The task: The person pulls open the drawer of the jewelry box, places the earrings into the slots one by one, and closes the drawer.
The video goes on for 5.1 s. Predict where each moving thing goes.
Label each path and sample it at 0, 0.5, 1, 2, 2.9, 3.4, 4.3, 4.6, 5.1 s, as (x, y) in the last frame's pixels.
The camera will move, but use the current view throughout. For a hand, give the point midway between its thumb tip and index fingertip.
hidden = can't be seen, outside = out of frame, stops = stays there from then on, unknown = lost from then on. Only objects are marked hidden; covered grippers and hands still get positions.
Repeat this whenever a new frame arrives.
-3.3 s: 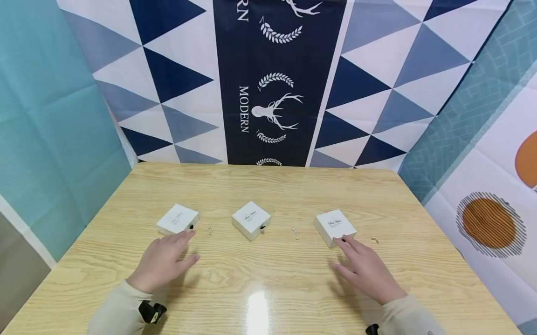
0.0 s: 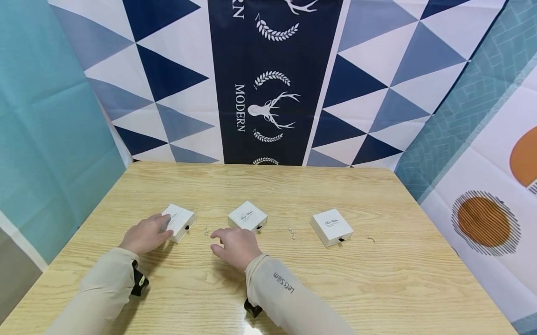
right hand: (221, 242) (220, 243) (213, 245) (209, 240) (206, 237) (204, 233) (202, 231) stops

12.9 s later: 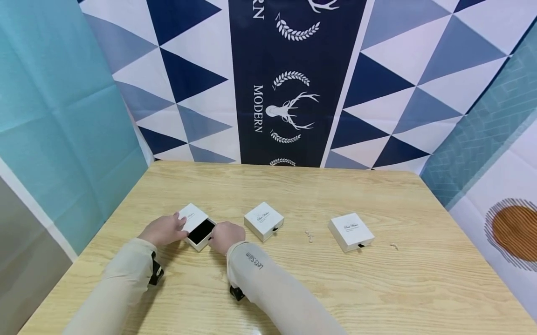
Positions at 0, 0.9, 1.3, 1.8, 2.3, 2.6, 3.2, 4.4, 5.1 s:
right hand: (225, 244) (226, 243) (227, 244) (225, 245) (223, 246) (226, 247) (239, 229) (232, 234) (234, 238)

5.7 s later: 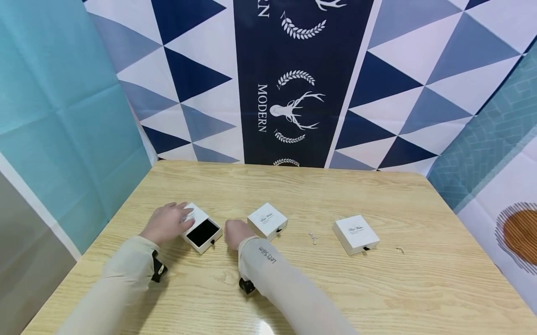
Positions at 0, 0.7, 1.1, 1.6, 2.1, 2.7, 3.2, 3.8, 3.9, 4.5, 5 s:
small silver earring: hidden hidden (250, 240) (269, 242) (274, 243) (276, 240) (275, 237) (276, 236) (276, 236) (271, 233) (257, 232)
left hand: (202, 215) (233, 222) (253, 232) (271, 237) (283, 244) (283, 244) (282, 241) (283, 240) (283, 239) (266, 224) (203, 208)
right hand: (237, 237) (241, 240) (260, 244) (279, 246) (284, 247) (285, 244) (284, 240) (284, 240) (285, 240) (281, 237) (267, 235)

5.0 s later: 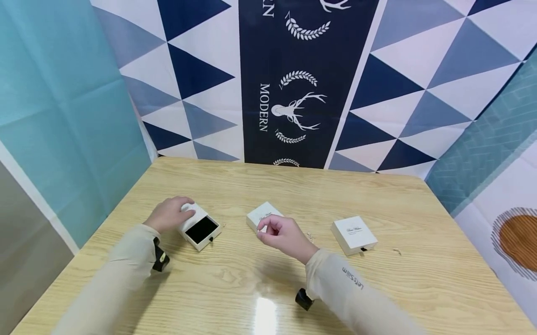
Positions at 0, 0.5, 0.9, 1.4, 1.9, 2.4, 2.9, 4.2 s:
small silver earring: (258, 232) (249, 236) (240, 236) (234, 239) (229, 240) (226, 242) (220, 241) (212, 224)
left hand: (204, 206) (187, 214) stops
right hand: (267, 234) (259, 239) (250, 240) (243, 241) (238, 243) (236, 245) (230, 245) (223, 226)

